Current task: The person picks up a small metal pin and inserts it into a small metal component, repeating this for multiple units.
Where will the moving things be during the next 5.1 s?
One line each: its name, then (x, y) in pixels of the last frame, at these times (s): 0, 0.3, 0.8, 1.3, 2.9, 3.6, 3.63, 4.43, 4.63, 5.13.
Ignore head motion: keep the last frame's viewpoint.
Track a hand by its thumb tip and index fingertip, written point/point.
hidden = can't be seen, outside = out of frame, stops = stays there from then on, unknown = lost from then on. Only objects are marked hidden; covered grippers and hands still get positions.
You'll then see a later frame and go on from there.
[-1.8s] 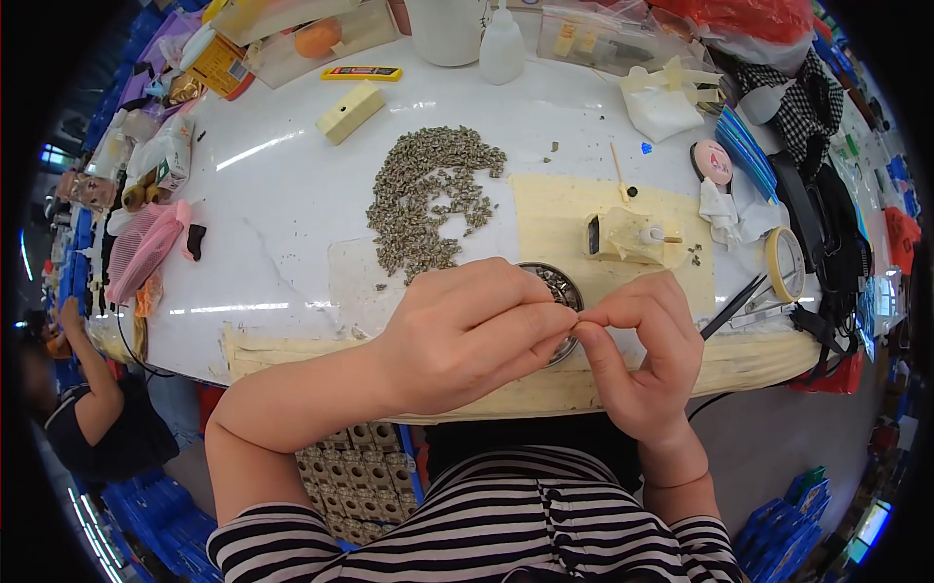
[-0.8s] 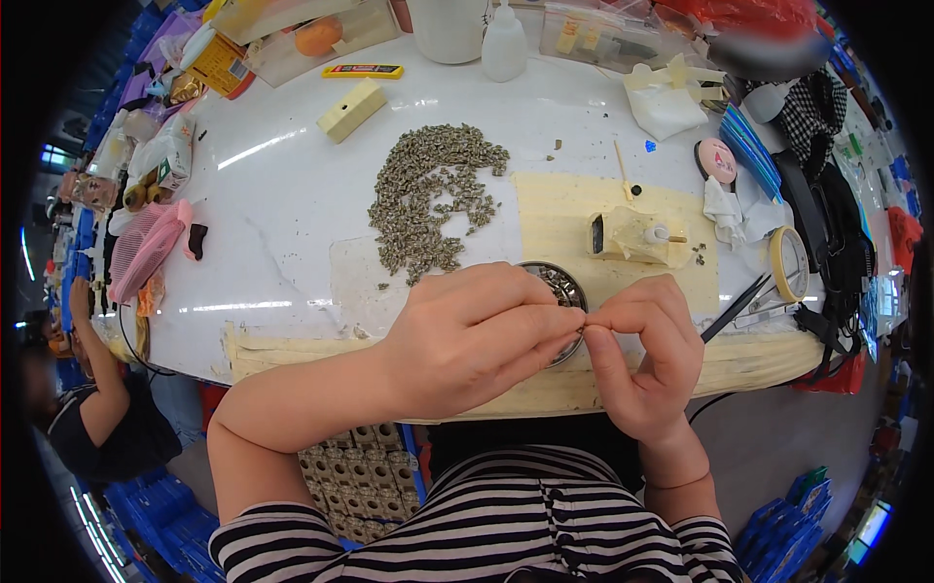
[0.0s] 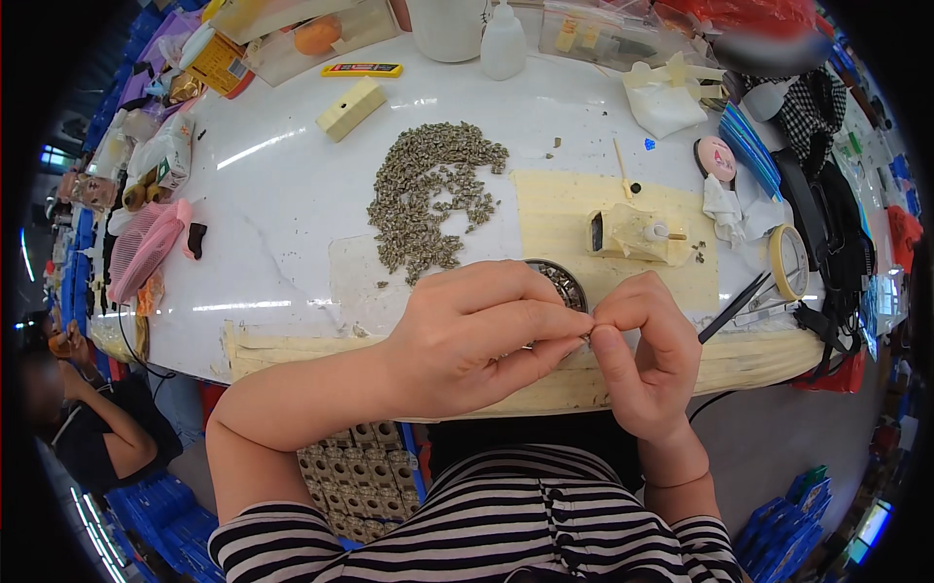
small metal component: (587, 338) (578, 330) (583, 333) (584, 336) (587, 333) (578, 314) (579, 315) (583, 324) (581, 321) (588, 340)
left hand: (560, 339)/(583, 319) (552, 333)/(573, 316) (553, 335)/(574, 319) (555, 338)/(578, 318) (552, 336)/(578, 318) (547, 317)/(568, 303) (547, 319)/(568, 304) (548, 324)/(569, 310) (549, 324)/(571, 311) (549, 335)/(577, 323)
right hand: (586, 332)/(595, 329) (581, 327)/(594, 325) (586, 330)/(597, 327) (583, 333)/(598, 330) (589, 329)/(596, 329) (579, 334)/(582, 306) (577, 334)/(580, 306) (579, 334)/(580, 311) (584, 334)/(589, 317) (578, 337)/(586, 326)

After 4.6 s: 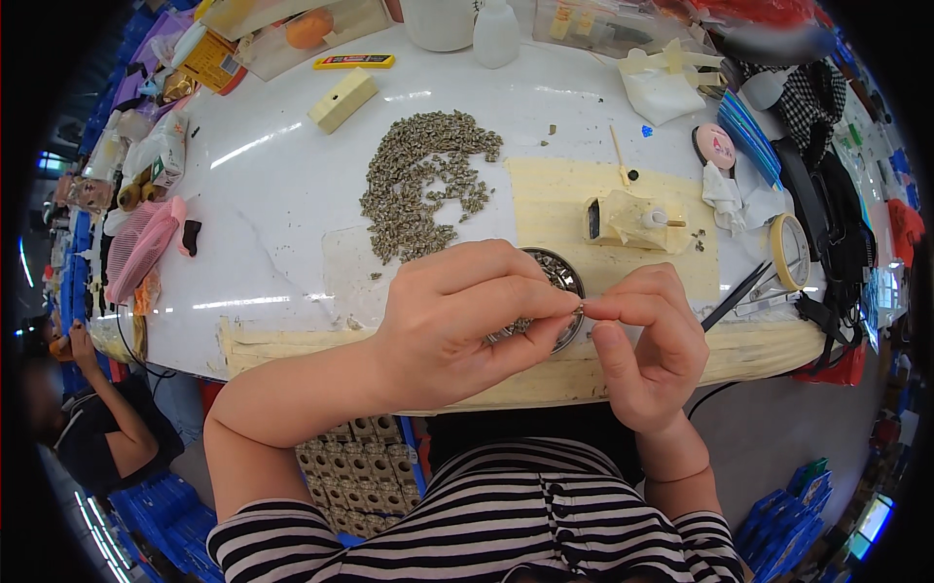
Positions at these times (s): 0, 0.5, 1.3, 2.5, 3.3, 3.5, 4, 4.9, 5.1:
small metal component: (579, 310) (586, 330) (587, 325) (581, 313) (579, 307) (577, 307) (585, 320) (578, 301) (572, 303)
right hand: (583, 324)/(588, 306) (576, 327)/(585, 316) (574, 334)/(589, 322) (579, 330)/(595, 313) (582, 329)/(594, 309) (580, 326)/(588, 304) (573, 329)/(577, 311) (592, 318)/(598, 297) (652, 297)/(662, 278)

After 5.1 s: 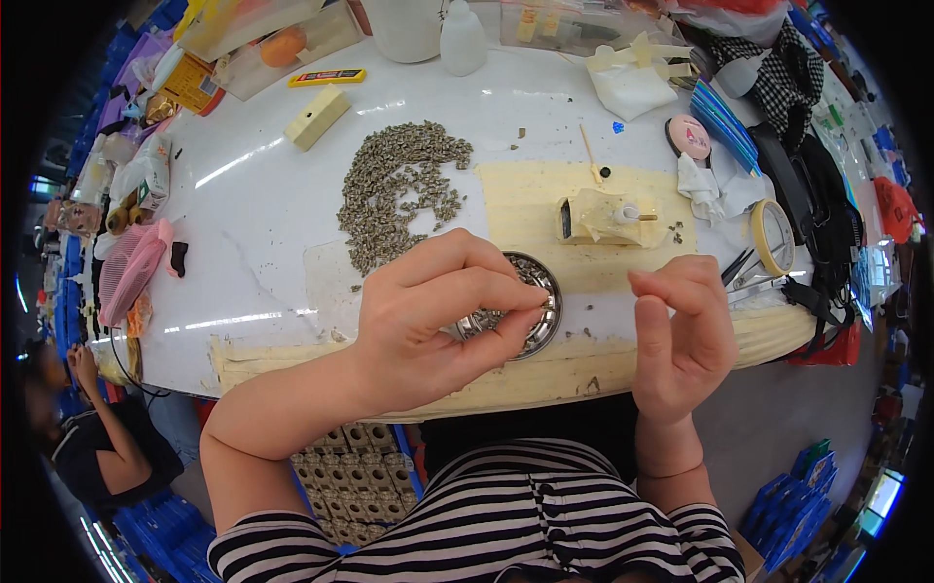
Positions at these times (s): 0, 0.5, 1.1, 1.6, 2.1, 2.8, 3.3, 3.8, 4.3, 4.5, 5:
small metal component: (547, 303) (540, 291) hidden hidden hidden (556, 324) (548, 307) (546, 296) (552, 314) stops
needle applicator with tan handle: (648, 217) (652, 217) (626, 289) (621, 287) (695, 230) (650, 214) stops
right hand: (628, 293)/(637, 273) (658, 228)/(673, 213) (612, 290)/(628, 276) (609, 287)/(626, 275) (692, 233)/(703, 233) (547, 337)/(560, 320) (554, 326)/(557, 299) (557, 320)/(555, 290) (549, 325)/(551, 308) (553, 322)/(563, 301) (549, 328)/(539, 301)

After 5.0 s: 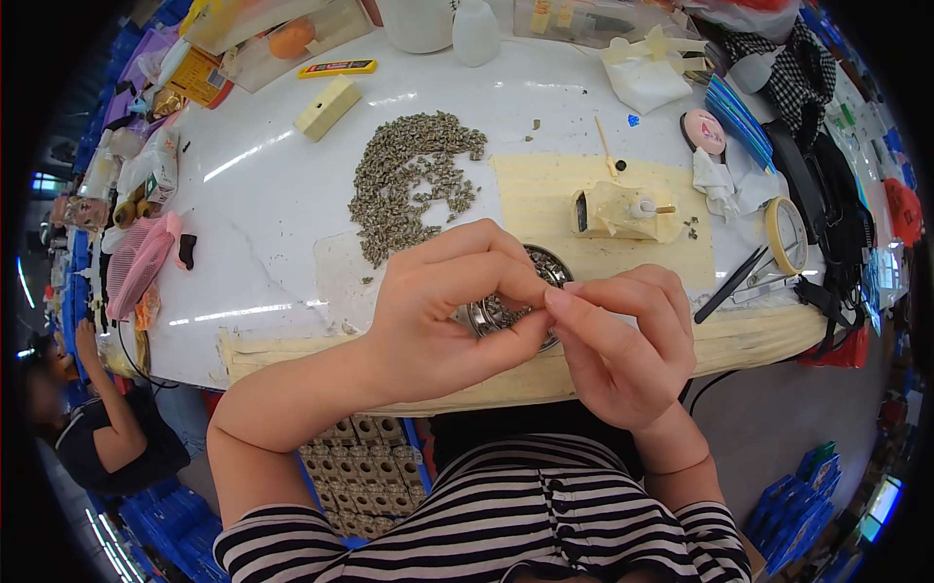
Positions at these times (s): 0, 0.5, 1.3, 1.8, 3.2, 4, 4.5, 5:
small metal component: (569, 310) (572, 316) (574, 323) (574, 324) (575, 324) (576, 328) (575, 324) (567, 301)
left hand: (535, 317)/(542, 304) (539, 322)/(557, 306) (536, 324)/(561, 313) (537, 325)/(562, 314) (536, 326)/(565, 317) (537, 327)/(566, 319) (538, 328)/(566, 315) (536, 306)/(554, 294)
right hand: (563, 323)/(554, 295) (567, 321)/(570, 303) (574, 319)/(576, 312) (571, 316)/(578, 310) (576, 317)/(581, 312) (574, 319)/(580, 313) (573, 315)/(579, 312) (579, 307)/(579, 297)

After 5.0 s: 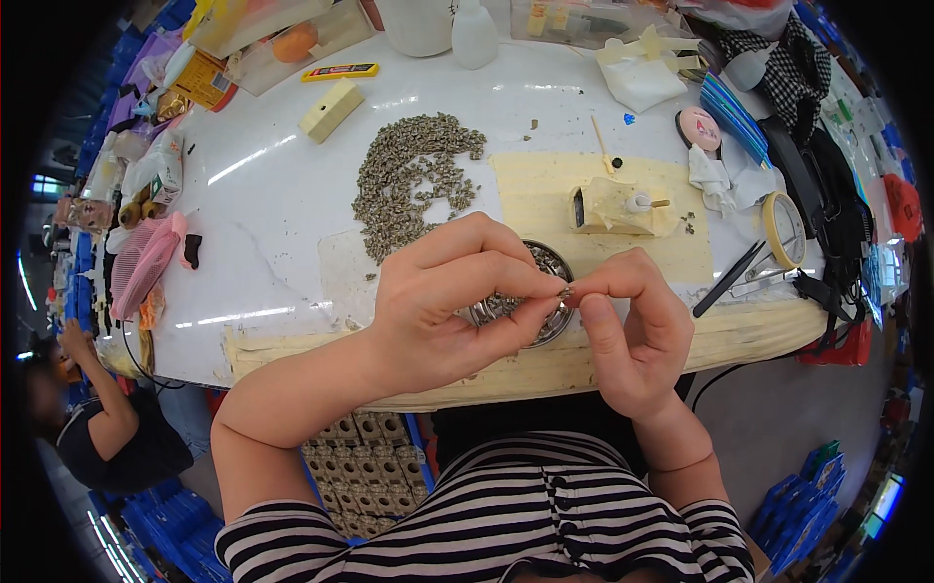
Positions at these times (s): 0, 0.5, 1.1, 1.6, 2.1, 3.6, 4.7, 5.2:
small metal component: (565, 294) (560, 285) (561, 287) (555, 286) (540, 249) (561, 274) (554, 277) (561, 282)
needle applicator with tan handle: (660, 203) (660, 203) (660, 203) (660, 203) (666, 207) (632, 277) (649, 184) (649, 184)
left hand: (535, 300)/(551, 286) (533, 296)/(549, 282) (534, 296)/(549, 283) (534, 294)/(548, 282) (515, 266)/(529, 248) (533, 287)/(545, 270) (523, 287)/(540, 268) (530, 293)/(545, 273)
right hand: (576, 300)/(577, 291) (568, 304)/(564, 278) (572, 304)/(578, 288) (643, 264)/(652, 249) (673, 210)/(688, 200) (646, 280)/(647, 260) (668, 218)/(684, 198) (560, 292)/(570, 272)

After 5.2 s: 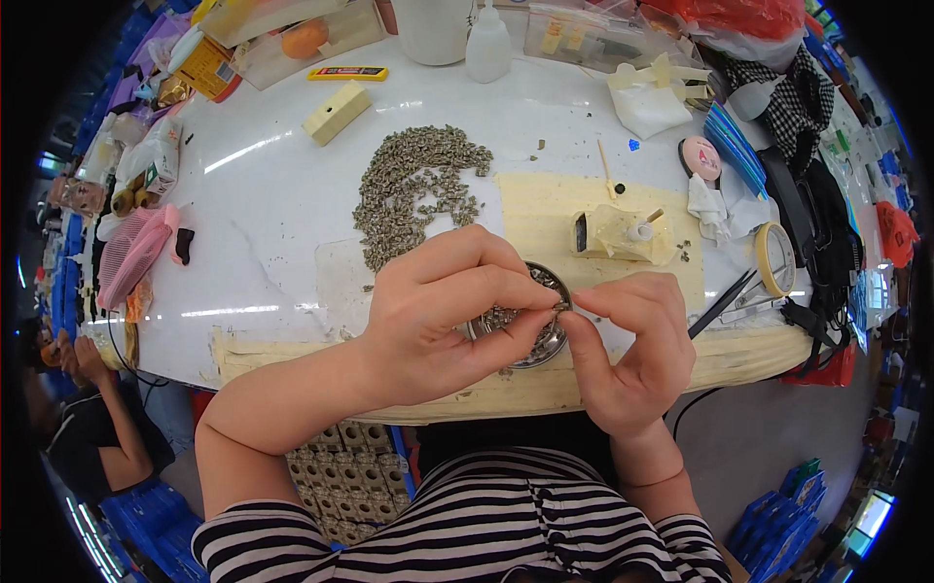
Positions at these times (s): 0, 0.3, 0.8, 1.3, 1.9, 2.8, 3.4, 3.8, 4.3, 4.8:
small metal component: (562, 306) (557, 307) (568, 327) (567, 316) (560, 303) (560, 313) (555, 306) (558, 305) (558, 298) (564, 311)
right hand: (559, 315)/(571, 298) (556, 326)/(565, 298) (564, 325)/(572, 321) (566, 316)/(574, 312) (562, 325)/(562, 296) (557, 326)/(558, 299) (703, 335)/(666, 311) (570, 326)/(566, 298) (568, 327)/(571, 294) (568, 326)/(562, 299)

